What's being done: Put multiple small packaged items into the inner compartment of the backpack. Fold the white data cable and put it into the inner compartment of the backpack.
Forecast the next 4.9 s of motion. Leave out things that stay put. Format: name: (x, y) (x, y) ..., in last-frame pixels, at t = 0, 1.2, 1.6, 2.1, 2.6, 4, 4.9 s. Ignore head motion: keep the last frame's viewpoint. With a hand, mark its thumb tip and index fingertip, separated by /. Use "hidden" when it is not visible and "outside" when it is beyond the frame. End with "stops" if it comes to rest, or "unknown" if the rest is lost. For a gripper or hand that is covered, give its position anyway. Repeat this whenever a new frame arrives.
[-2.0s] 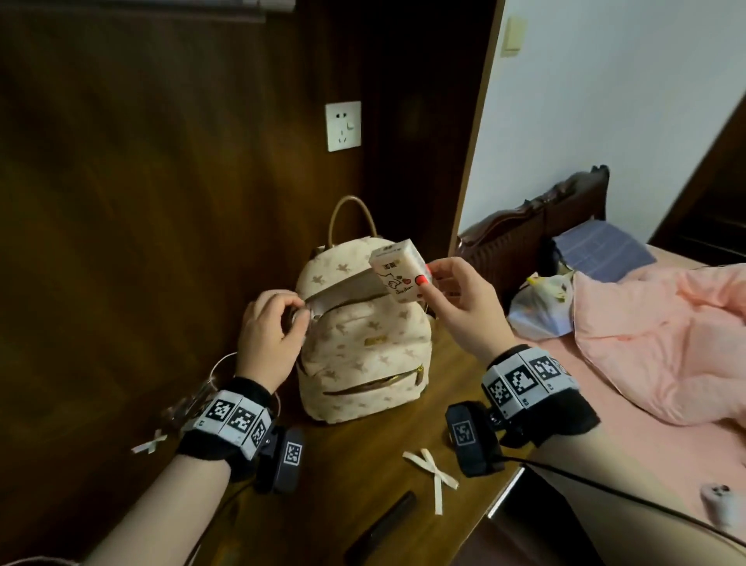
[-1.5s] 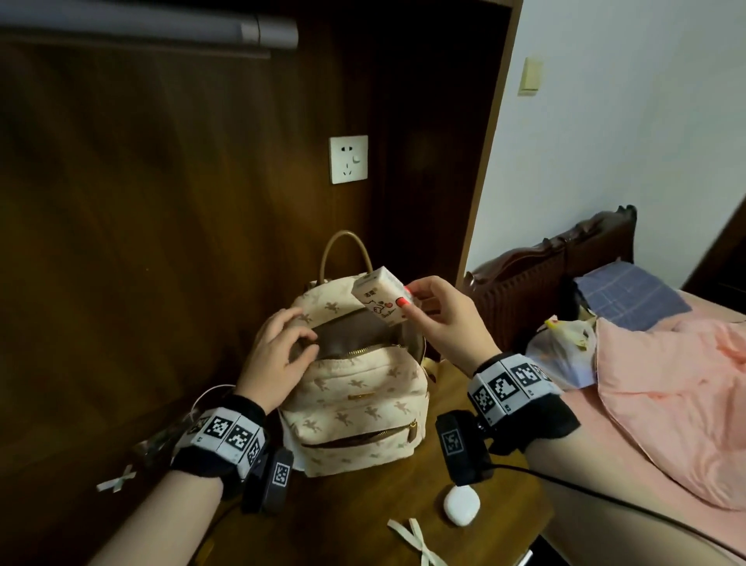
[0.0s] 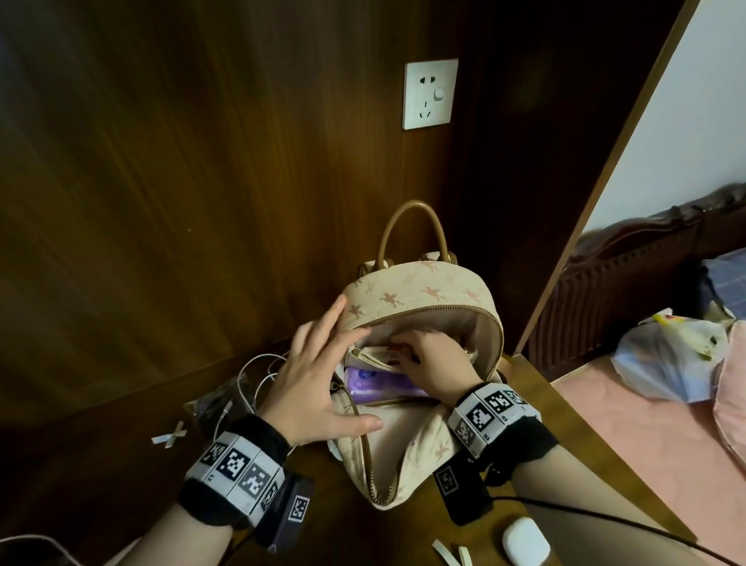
small pink printed tissue pack: (389, 354) (406, 357) (402, 364) hidden hidden hidden hidden
white data cable: (247, 379) (247, 379) (247, 379) (247, 379) (227, 504) outside outside
cream patterned backpack: (414, 379) (415, 377) (410, 378) (401, 388) stops
left hand: (376, 426)/(374, 331) (363, 365)/(365, 319) (333, 360)/(349, 339) (207, 436)/(216, 430) (212, 520)/(215, 495) outside outside
right hand: (398, 354)/(388, 343) (425, 339)/(426, 358) (417, 331)/(409, 344) (259, 416)/(257, 414) (266, 491)/(265, 476) (7, 348)/(14, 374) outside

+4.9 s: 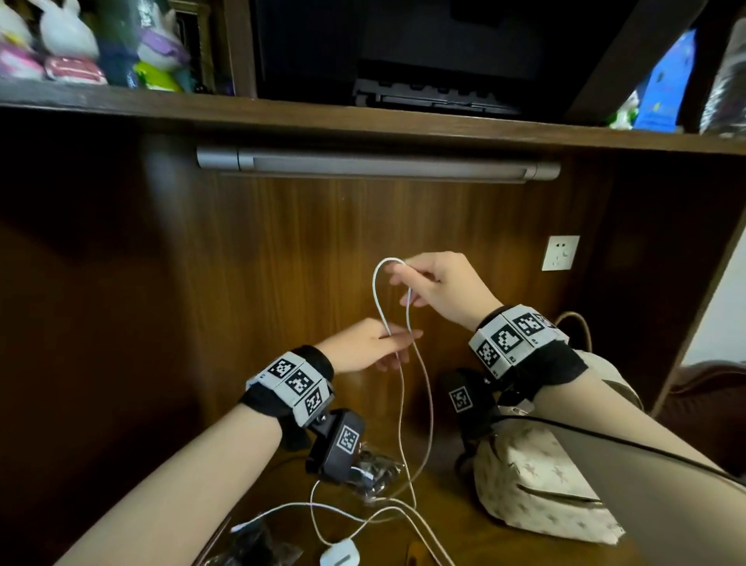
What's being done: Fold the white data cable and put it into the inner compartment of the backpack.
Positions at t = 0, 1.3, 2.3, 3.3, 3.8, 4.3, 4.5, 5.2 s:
white data cable: (390, 260) (421, 264) (424, 297) (433, 314) (418, 283) (429, 282) (432, 231) (417, 249)
left hand: (414, 334)/(420, 341) (402, 237)/(415, 242) (344, 352)/(353, 342) (391, 329)/(398, 342) (382, 238)/(395, 247) (363, 304)/(370, 320) (374, 267)/(387, 279) (295, 196)/(315, 203)
right hand: (395, 264)/(391, 278) (414, 361)/(413, 350) (490, 297)/(483, 306) (464, 302)/(448, 310) (446, 381)/(443, 332) (489, 265)/(481, 288) (474, 269)/(471, 276) (490, 301)/(482, 319)

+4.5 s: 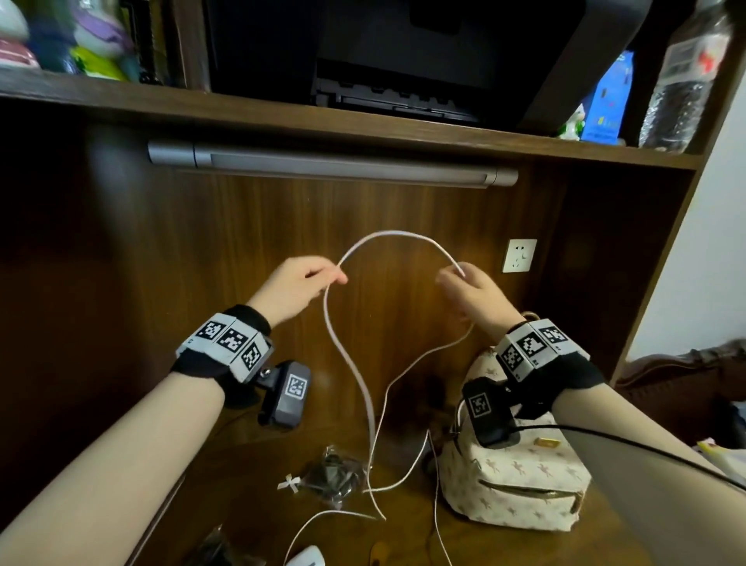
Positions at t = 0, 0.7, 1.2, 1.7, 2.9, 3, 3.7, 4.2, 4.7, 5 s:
white data cable: (394, 233) (380, 251) (350, 300) (405, 351) (385, 325) (388, 330) (386, 333) (398, 342) (382, 365) (388, 336)
left hand: (337, 269)/(350, 281) (254, 196)/(274, 203) (202, 315)/(215, 319) (356, 324)/(352, 312) (358, 304)/(369, 323) (366, 304)/(379, 323) (390, 314)/(396, 285) (347, 302)/(347, 279) (392, 361)/(381, 336) (370, 336)/(366, 360)
right hand: (435, 270)/(433, 278) (452, 302)/(444, 320) (473, 289)/(472, 304) (411, 318)/(408, 304) (384, 341)/(392, 339) (380, 359)/(382, 347) (369, 355)/(367, 359) (404, 353)/(401, 366) (390, 366)/(377, 365) (401, 352)/(402, 369)

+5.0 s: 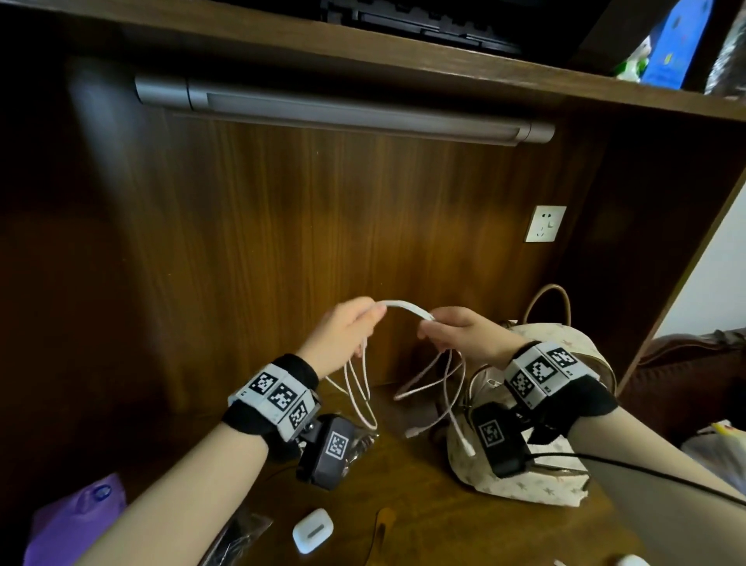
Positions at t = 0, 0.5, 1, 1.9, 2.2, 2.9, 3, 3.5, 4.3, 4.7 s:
white data cable: (403, 306) (398, 280) (406, 312) (409, 325) (403, 314) (467, 358) (484, 354) (594, 325) (647, 324) (642, 323)
left hand: (383, 304)/(378, 331) (372, 304)/(369, 335) (413, 323)/(412, 311) (428, 324)/(414, 312) (402, 284)/(389, 287) (473, 360)/(473, 349) (485, 351)/(485, 349) (591, 310)/(608, 306) (698, 321)/(645, 303) (663, 297)/(642, 306)
right hand: (416, 323)/(416, 341) (426, 307)/(422, 320) (387, 380)/(396, 323) (397, 356)/(396, 367) (406, 339)/(411, 351) (467, 366)/(477, 375) (486, 359)/(494, 367) (578, 336)/(575, 312) (628, 345)/(618, 322) (615, 336)/(610, 312)

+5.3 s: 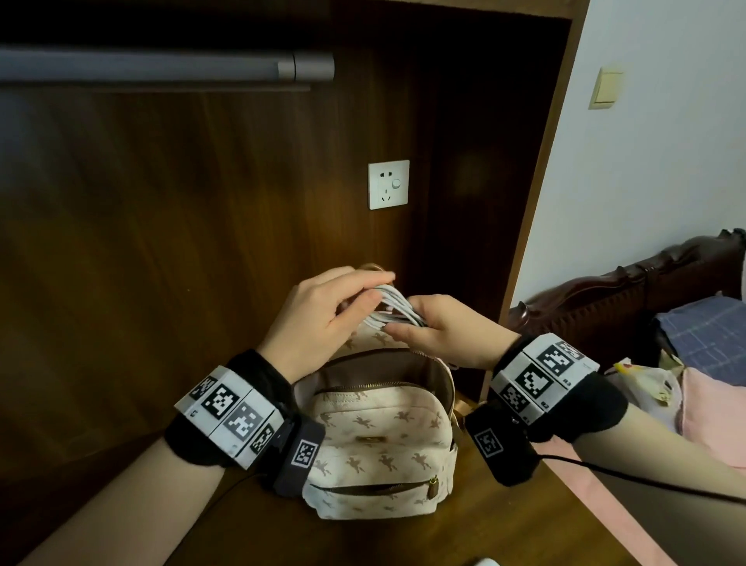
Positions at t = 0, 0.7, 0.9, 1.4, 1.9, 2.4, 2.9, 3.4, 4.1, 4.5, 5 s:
white data cable: (392, 306) (376, 363) (376, 371) (379, 391) (389, 389) (356, 364) (381, 377) (379, 389) (383, 380) (363, 391) (358, 404)
cream patterned backpack: (375, 418) (378, 412) (379, 412) (378, 425) (379, 434) (377, 429) (379, 443) (373, 421) (378, 413) (378, 429) (378, 429)
left hand: (378, 290)/(393, 281) (359, 426)/(347, 368) (350, 412)/(344, 390) (345, 426)/(336, 407) (344, 429)/(338, 410) (342, 445)/(349, 381) (341, 438)/(337, 407) (339, 388)/(339, 381) (336, 389)/(329, 393) (338, 382)/(339, 372) (340, 384)/(332, 392)
right hand: (382, 328)/(394, 335) (368, 376)/(363, 376) (367, 382)/(360, 376) (369, 397)/(362, 401) (378, 403)/(379, 412) (351, 378)/(347, 371) (374, 388)/(375, 381) (375, 398)/(376, 389) (376, 392)/(376, 393) (365, 397)/(368, 388) (369, 406)/(371, 400)

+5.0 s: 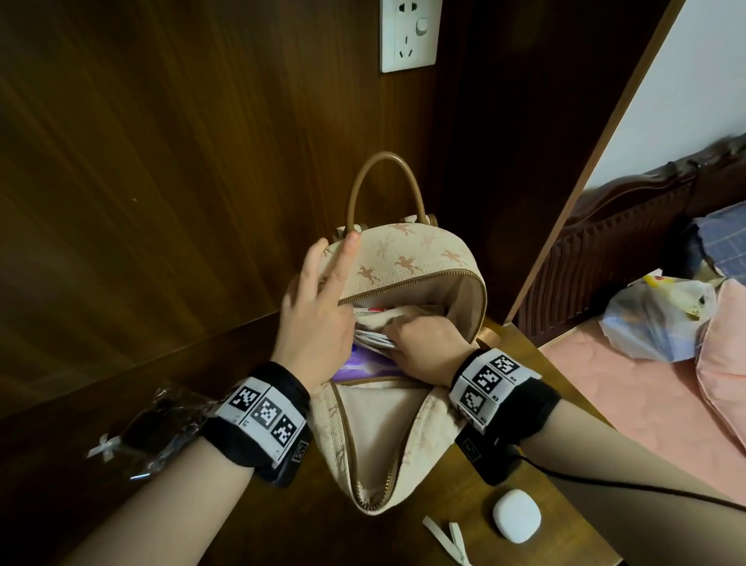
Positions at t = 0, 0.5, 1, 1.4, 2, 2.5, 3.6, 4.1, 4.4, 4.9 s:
white data cable: (373, 338) (380, 338) (388, 340) (384, 335) (390, 321) (387, 327) (377, 321) (380, 322) (379, 329) (377, 323)
cream patterned backpack: (394, 359) (393, 361) (387, 356) (385, 340) stops
left hand: (351, 319)/(342, 329) (368, 337)/(374, 342) (373, 340)/(380, 339) (366, 335)/(374, 333) (369, 315)/(374, 311) (362, 324)/(361, 328) (356, 339)/(367, 317) (360, 335)/(356, 322) (360, 330)/(362, 329) (364, 323)/(366, 323)
right hand: (387, 342)/(388, 334) (384, 341)/(383, 337) (381, 348)/(393, 313) (390, 341)/(383, 325) (428, 339)/(414, 308) (427, 335)/(413, 330) (403, 338)/(388, 315) (398, 340)/(395, 321) (398, 352)/(386, 328) (400, 346)/(381, 308)

